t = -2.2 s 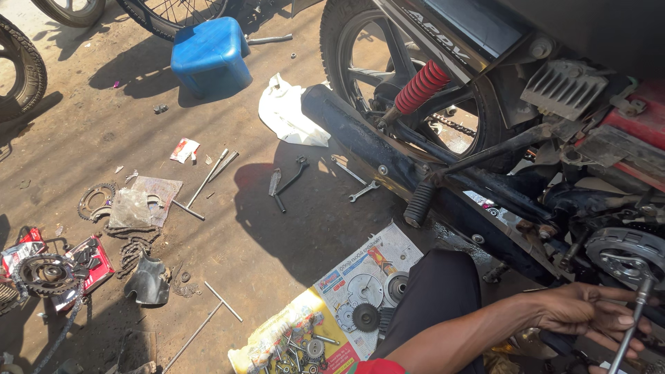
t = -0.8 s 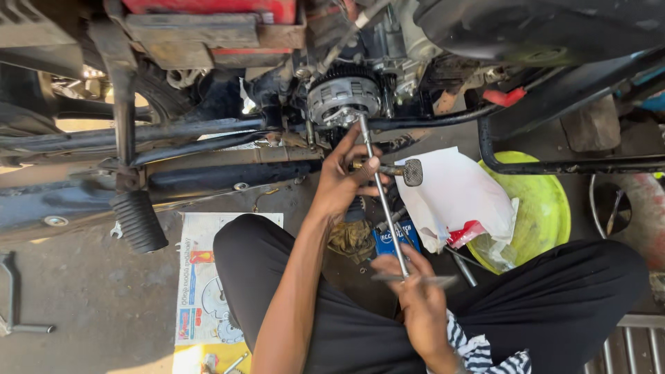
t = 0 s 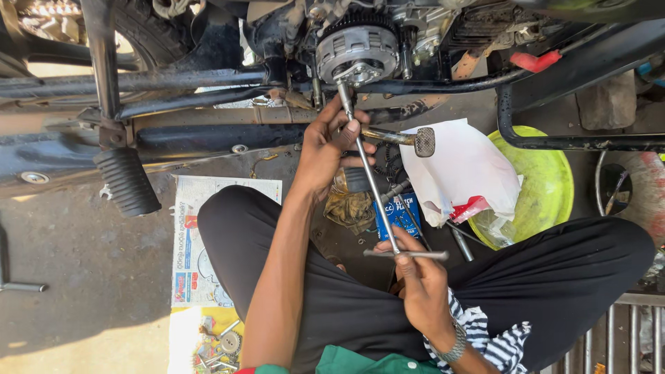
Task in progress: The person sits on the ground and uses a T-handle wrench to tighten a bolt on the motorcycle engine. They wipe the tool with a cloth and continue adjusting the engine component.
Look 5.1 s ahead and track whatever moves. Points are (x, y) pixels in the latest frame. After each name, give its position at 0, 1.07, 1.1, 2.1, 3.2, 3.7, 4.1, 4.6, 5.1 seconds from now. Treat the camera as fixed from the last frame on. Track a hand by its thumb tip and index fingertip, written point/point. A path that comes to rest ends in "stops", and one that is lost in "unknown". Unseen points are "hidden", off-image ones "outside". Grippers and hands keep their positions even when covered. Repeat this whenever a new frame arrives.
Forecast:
left hand: (356, 124)/(348, 92) (376, 211)/(384, 210) (376, 209)/(383, 209) (377, 170)/(387, 174) (334, 97)/(342, 70) (346, 102)/(337, 70) (346, 106)/(335, 76) stops
right hand: (400, 255)/(393, 232) (382, 277)/(376, 250) (378, 281)/(370, 254) (390, 288)/(382, 260) (420, 243)/(394, 232) (400, 251)/(381, 256) (410, 244)/(385, 257) (396, 250)/(382, 266) (397, 260)/(405, 243)

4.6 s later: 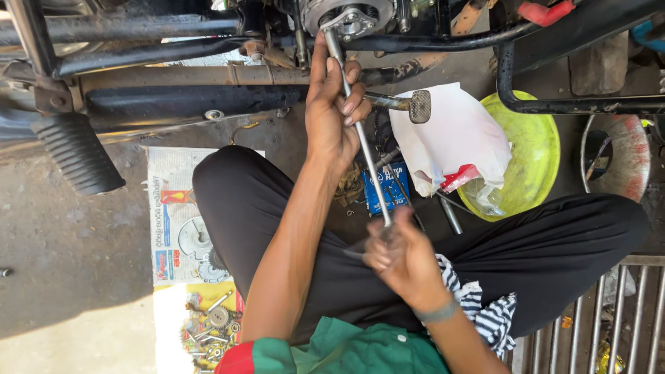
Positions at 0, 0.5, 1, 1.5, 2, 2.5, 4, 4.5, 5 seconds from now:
steel T-handle socket wrench: (364, 140) (361, 140) (357, 141) (342, 145) (367, 121) (339, 122) (310, 152) (316, 163) (337, 149)
left hand: (335, 66)/(322, 31) (334, 69)/(320, 33) (337, 97)/(353, 87) (344, 123)/(359, 125) (360, 97)/(376, 92) (321, 125)/(332, 110) (334, 245)/(345, 224) (340, 240)/(331, 220) (357, 226)/(355, 206)
right hand: (387, 222)/(373, 239) (388, 232)/(396, 216) (392, 218)/(369, 231) (353, 242)/(337, 229) (398, 169)/(390, 165) (345, 148)/(335, 148) (313, 177)/(304, 174) (317, 186)/(310, 175) (332, 172)/(328, 162)

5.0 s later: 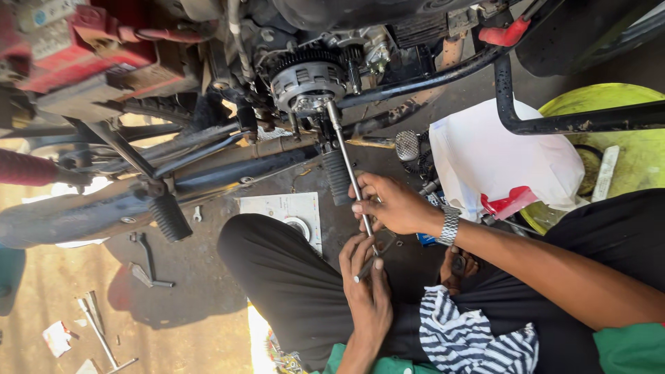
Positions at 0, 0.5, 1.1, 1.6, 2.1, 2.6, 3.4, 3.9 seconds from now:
steel T-handle socket wrench: (355, 187) (345, 186) (339, 186) (341, 185) (339, 185) (342, 185) (342, 195) (328, 186)
left hand: (376, 258)/(372, 238) (354, 264)/(365, 241) (360, 269)/(346, 261) (358, 278)/(340, 264) (362, 290)/(359, 274) (369, 279)/(369, 272) (368, 271)/(357, 246) (348, 266)/(350, 245)
right hand: (354, 207)/(353, 198) (342, 210)/(342, 198) (338, 207)/(332, 199) (339, 199)/(331, 194) (337, 194)/(329, 191) (341, 188)/(331, 184) (336, 200)/(332, 194) (323, 193)/(318, 183)

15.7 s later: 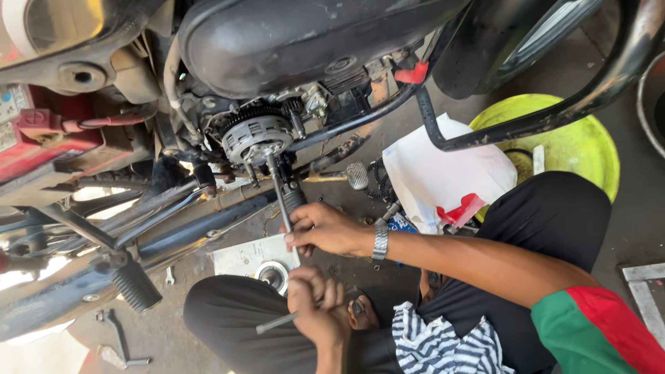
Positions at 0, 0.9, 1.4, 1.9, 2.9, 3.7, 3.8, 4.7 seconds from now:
steel T-handle socket wrench: (288, 229) (308, 223) (310, 225) (305, 227) (293, 231) (286, 234) (280, 234) (288, 224)
left hand: (300, 277)/(322, 273) (362, 287)/(349, 264) (355, 289)/(338, 267) (324, 298)/(315, 286) (325, 303)/(294, 301) (304, 325)/(340, 293) (288, 319)/(311, 291) (316, 308)/(335, 282)
right hand: (290, 237)/(285, 233) (302, 226)/(305, 235) (303, 226)/(302, 232) (298, 226)/(299, 232) (289, 223)/(283, 233) (278, 228)/(270, 232) (275, 230)/(267, 233) (281, 217)/(273, 221)

